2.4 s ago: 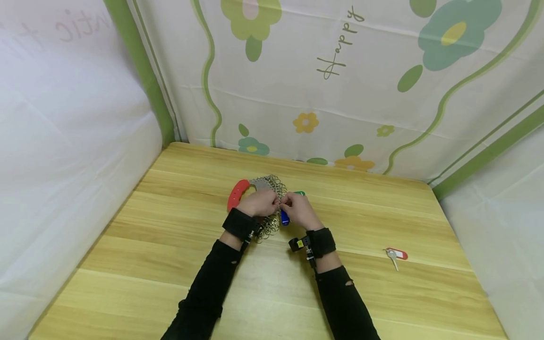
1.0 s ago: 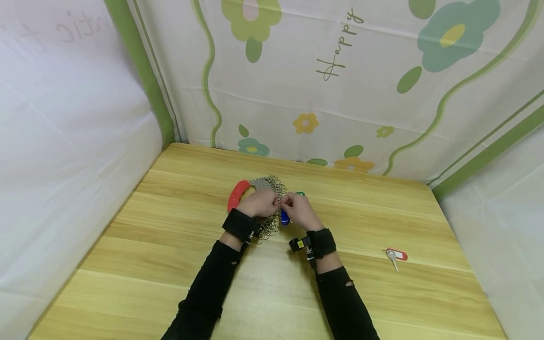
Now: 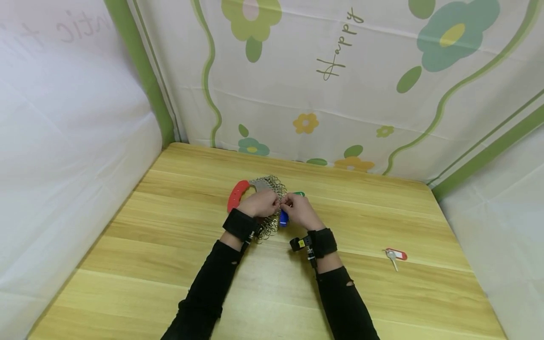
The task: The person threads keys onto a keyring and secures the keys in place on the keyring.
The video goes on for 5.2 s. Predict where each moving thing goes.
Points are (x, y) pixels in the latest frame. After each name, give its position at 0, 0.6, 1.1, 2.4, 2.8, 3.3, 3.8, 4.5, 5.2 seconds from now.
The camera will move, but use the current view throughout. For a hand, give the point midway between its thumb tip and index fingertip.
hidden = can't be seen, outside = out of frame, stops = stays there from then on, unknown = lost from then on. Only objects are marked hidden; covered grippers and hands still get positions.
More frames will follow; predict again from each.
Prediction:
key with blue tag: (283, 217) (289, 219) hidden (295, 228) stops
key with red tag: (395, 256) (395, 256) (395, 256) hidden (392, 250) (392, 251) (392, 249) (377, 240) (362, 230)
left hand: (275, 209) (274, 216) (264, 217) (265, 224) (271, 226) (271, 226) (271, 227) stops
right hand: (280, 206) (287, 215) (289, 220) (359, 236) (387, 250) (389, 256) (387, 257) (385, 248) (367, 231)

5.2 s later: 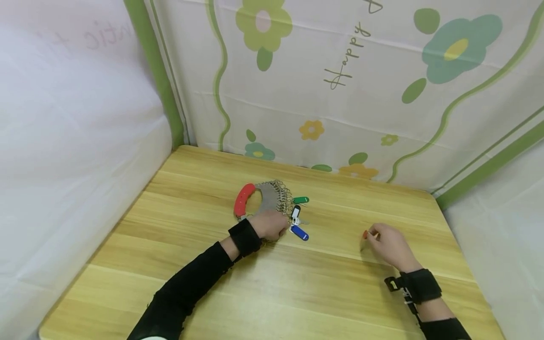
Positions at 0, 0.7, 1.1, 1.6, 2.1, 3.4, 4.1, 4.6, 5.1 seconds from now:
key with red tag: (366, 236) (330, 220) (319, 218) (305, 217) (300, 217) (292, 223) (289, 224) (291, 220) (291, 220)
left hand: (276, 234) (282, 232) (289, 226) (287, 219) (286, 221) (286, 219) (288, 217) (281, 218) (281, 219)
right hand: (370, 238) (334, 216) (317, 208) (301, 208) (297, 210) (289, 219) stops

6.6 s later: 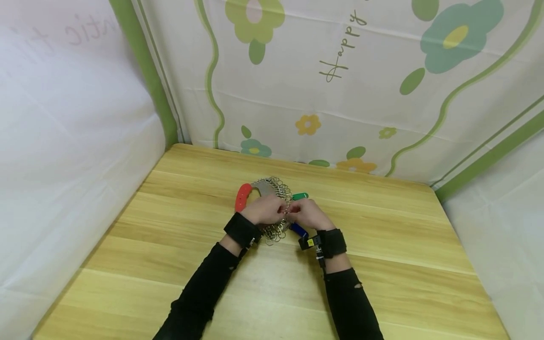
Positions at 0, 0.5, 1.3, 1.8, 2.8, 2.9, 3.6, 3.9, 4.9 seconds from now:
key with red tag: hidden hidden hidden (293, 212) (293, 223) (293, 223) (292, 224) stops

